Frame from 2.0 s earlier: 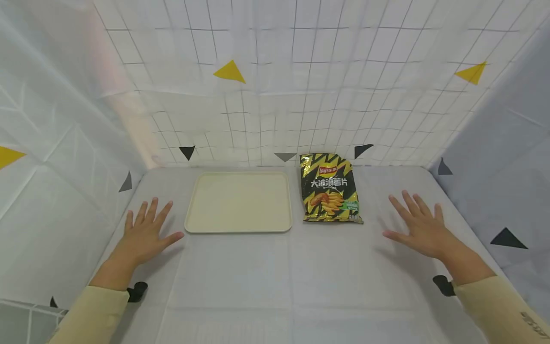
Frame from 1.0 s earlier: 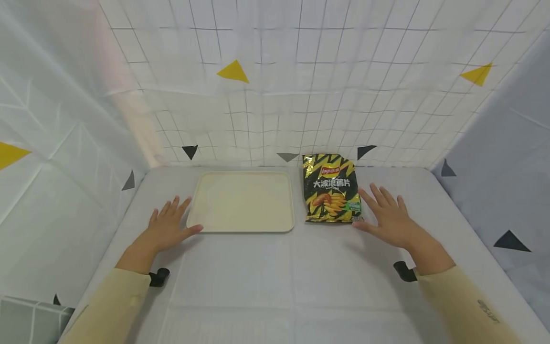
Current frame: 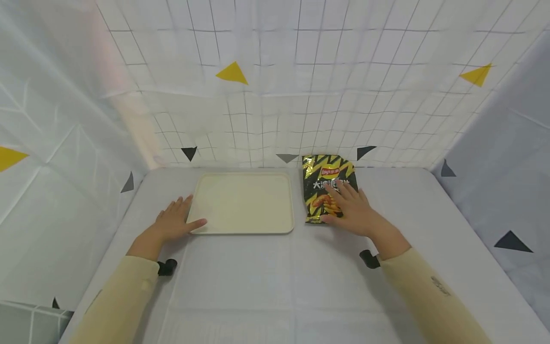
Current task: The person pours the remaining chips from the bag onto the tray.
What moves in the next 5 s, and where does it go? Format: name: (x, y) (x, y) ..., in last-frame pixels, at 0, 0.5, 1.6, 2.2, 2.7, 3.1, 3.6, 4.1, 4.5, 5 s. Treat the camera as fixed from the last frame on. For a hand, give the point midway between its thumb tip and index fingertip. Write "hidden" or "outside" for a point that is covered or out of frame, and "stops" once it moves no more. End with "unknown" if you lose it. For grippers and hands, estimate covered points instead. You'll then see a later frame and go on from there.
yellow and black chip bag: (330, 187) (330, 187) (330, 187) (331, 188) (340, 189) (342, 190) (344, 191) (347, 194) (346, 196) (344, 197)
right hand: (329, 201) (321, 200) (310, 208) (310, 212) (321, 213) (320, 216) (322, 214) (335, 216) (344, 222) (352, 226)

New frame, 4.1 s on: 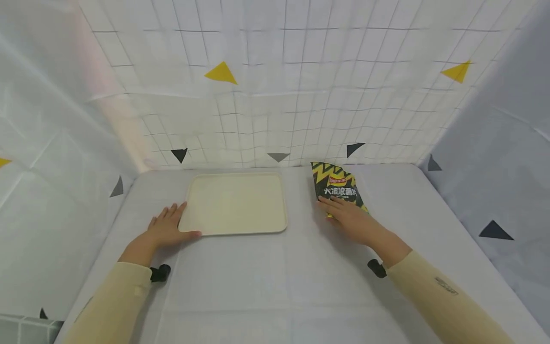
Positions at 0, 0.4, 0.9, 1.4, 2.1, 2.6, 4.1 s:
yellow and black chip bag: (338, 189) (336, 191) (335, 193) (337, 192) (347, 196) (351, 198) (354, 187)
right hand: (327, 212) (335, 217) (343, 221) (346, 219) (356, 210) (362, 205) (370, 194)

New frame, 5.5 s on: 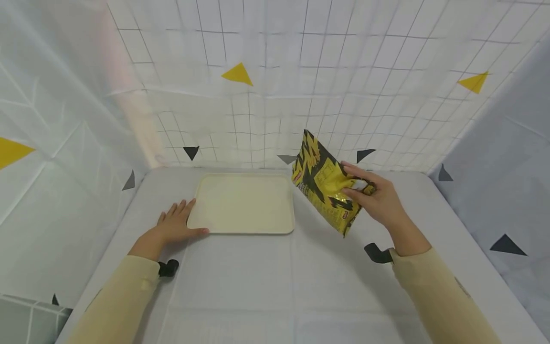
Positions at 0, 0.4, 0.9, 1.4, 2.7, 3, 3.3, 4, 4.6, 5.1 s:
yellow and black chip bag: (326, 183) (317, 180) (302, 178) (292, 181) (281, 178) (282, 179) (280, 181) (280, 173) (283, 178) (281, 168)
right hand: (349, 181) (339, 175) (320, 168) (302, 168) (296, 168) (295, 169) (292, 171) (292, 161) (294, 163) (295, 156)

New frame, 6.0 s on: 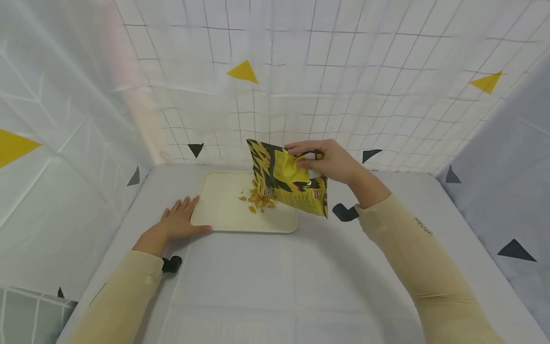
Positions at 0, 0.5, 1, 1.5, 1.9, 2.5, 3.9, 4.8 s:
yellow and black chip bag: (286, 177) (282, 178) (282, 182) (282, 175) (286, 178) (283, 178) (277, 172) (275, 177)
right hand: (297, 160) (295, 164) (294, 163) (295, 156) (293, 159) (291, 159) (287, 155) (282, 158)

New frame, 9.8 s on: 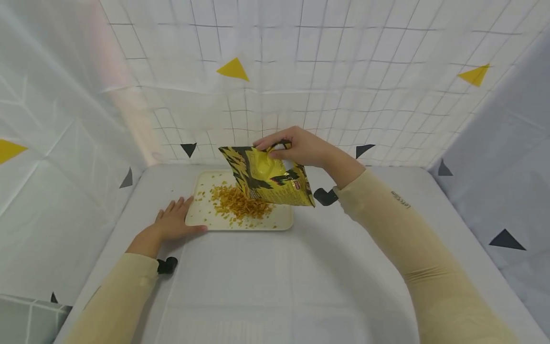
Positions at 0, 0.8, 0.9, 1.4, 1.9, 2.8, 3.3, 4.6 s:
yellow and black chip bag: (267, 176) (265, 167) (263, 168) (269, 178) (270, 171) (275, 174) (278, 171) (283, 165)
right hand: (267, 153) (269, 146) (268, 151) (268, 154) (270, 145) (269, 144) (271, 142) (308, 158)

